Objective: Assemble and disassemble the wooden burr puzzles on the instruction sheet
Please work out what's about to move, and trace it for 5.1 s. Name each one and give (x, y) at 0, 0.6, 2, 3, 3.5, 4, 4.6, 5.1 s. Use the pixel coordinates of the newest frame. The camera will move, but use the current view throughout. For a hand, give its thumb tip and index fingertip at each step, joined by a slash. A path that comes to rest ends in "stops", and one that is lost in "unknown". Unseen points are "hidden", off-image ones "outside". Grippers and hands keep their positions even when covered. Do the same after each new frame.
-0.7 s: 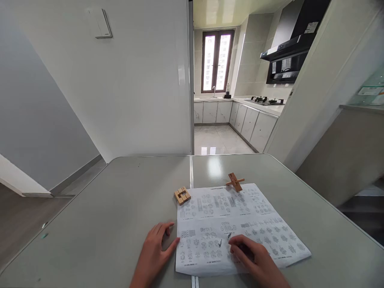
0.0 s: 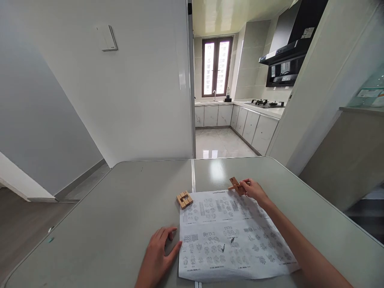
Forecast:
dark wooden cross puzzle: (238, 186) (210, 208) (210, 214) (214, 216) (213, 209) (201, 202) (209, 206) (210, 207)
left hand: (181, 241)/(179, 233) (209, 230)/(198, 203) (220, 232)/(210, 199) (213, 214)/(219, 201) (213, 211)/(219, 204) (195, 194)/(206, 194) (206, 201)/(211, 194) (207, 203)/(209, 192)
right hand: (238, 179)/(240, 184) (218, 203)/(217, 207) (217, 205)/(217, 212) (213, 208)/(210, 206) (218, 207)/(215, 203) (217, 205)/(216, 193) (211, 218)/(211, 195) (211, 218)/(211, 195)

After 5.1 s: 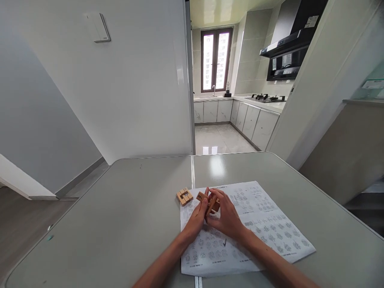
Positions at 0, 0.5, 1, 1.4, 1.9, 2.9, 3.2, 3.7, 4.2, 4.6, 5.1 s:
dark wooden cross puzzle: (209, 203) (209, 203) (221, 203) (219, 202) (214, 210) (211, 212) (213, 212) (213, 215) (181, 226) (178, 218) (176, 221)
left hand: (206, 199)/(208, 188) (201, 195)/(207, 187) (183, 187)/(194, 185) (209, 205)/(204, 214) (204, 208)/(201, 217) (217, 232)/(210, 197) (221, 233)/(212, 198) (220, 231)/(215, 203) (191, 232)/(181, 214) (188, 220)/(177, 206) (165, 189)/(164, 189)
right hand: (211, 213)/(210, 191) (210, 214)/(211, 191) (216, 211)/(219, 187) (218, 210)/(219, 190) (222, 220)/(214, 193) (219, 228)/(211, 198) (223, 228)/(213, 198) (223, 211)/(216, 196) (223, 210)/(216, 199) (223, 210)/(216, 200) (223, 209)/(216, 203)

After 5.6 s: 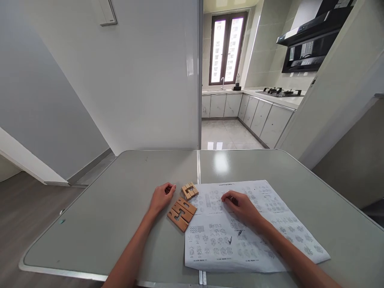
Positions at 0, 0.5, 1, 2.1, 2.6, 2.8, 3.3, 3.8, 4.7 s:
light wooden burr puzzle: (190, 190) (190, 190) (190, 190) (188, 191) (189, 191) (189, 190) (189, 190) (206, 195) (217, 202)
left hand: (176, 186)/(174, 193) (177, 186)/(174, 193) (177, 186)/(176, 192) (194, 200)/(186, 182) (194, 197)/(187, 180) (194, 196)/(187, 180) (195, 195)/(189, 182) (211, 204)/(207, 186) (216, 216)/(215, 196)
right hand: (227, 199)/(223, 203) (229, 200)/(227, 205) (230, 201)/(228, 207) (228, 202)/(226, 208) (228, 203)/(226, 209) (228, 202)/(226, 209) (227, 203)/(226, 209) (224, 194)/(223, 195) (223, 213)/(220, 196)

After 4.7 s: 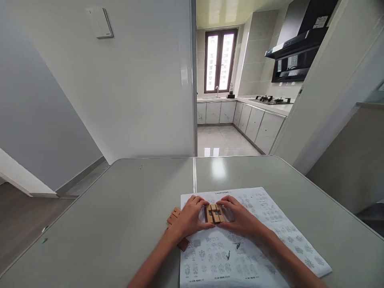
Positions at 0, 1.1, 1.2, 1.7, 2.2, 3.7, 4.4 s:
left hand: (214, 229)/(212, 207) (219, 218)/(217, 200) (220, 220)/(218, 200) (223, 222)/(219, 201) (220, 220)/(225, 206) (219, 218)/(215, 199) (220, 225)/(216, 201)
right hand: (221, 225)/(217, 207) (217, 220)/(216, 199) (217, 221)/(215, 200) (216, 218)/(215, 200) (214, 218)/(213, 205) (223, 206)/(220, 203) (223, 209)/(219, 206)

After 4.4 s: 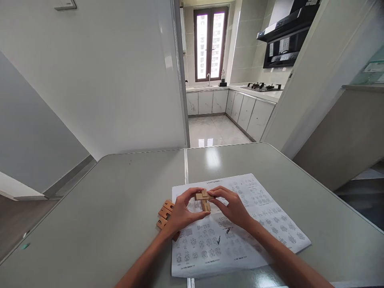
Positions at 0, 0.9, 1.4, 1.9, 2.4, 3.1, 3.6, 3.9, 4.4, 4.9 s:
light wooden burr puzzle: (204, 199) (198, 190) (200, 190) (202, 195) (203, 198) (204, 198) (206, 199) (206, 201) (207, 204) (210, 193)
left hand: (210, 214)/(205, 192) (201, 197)/(192, 180) (203, 200)/(194, 182) (206, 206)/(201, 187) (208, 211)/(205, 190) (210, 212)/(206, 189) (211, 214)/(206, 190) (211, 214)/(206, 190) (210, 216)/(208, 195) (203, 209)/(199, 187)
right hand: (212, 199)/(208, 196) (210, 197)/(209, 193) (212, 194)/(212, 188) (214, 197)/(207, 193) (214, 200)/(205, 195) (215, 196)/(210, 187) (214, 196)/(209, 195) (213, 196)/(211, 199) (213, 198)/(212, 208) (218, 188)/(214, 194)

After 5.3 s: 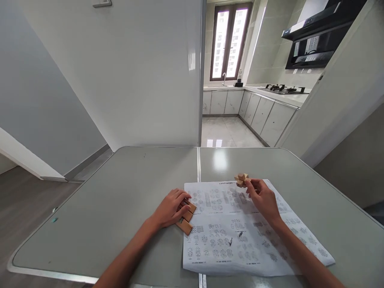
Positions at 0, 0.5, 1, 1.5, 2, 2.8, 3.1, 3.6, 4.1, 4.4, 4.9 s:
dark wooden cross puzzle: (186, 219) (186, 219) (186, 219) (186, 219) (186, 219) (186, 219) (186, 219) (199, 209) (200, 187) (213, 195) (210, 203)
light wooden burr puzzle: (242, 180) (250, 181) (253, 182) (255, 183) (256, 183) (262, 185) stops
dark slotted wooden puzzle piece: hidden hidden hidden hidden hidden hidden hidden (195, 214) (213, 188) (219, 184) (217, 185)
left hand: (190, 205)/(192, 201) (191, 202)/(190, 204) (191, 203)/(188, 204) (189, 200)/(185, 205) (186, 199)/(183, 206) (187, 200)/(179, 212) (187, 200)/(178, 213) (192, 192)/(184, 210) (206, 184)/(206, 187) (212, 198)/(214, 192) (197, 180)/(201, 181)
right hand: (246, 181)/(247, 183) (253, 180)/(256, 182) unknown

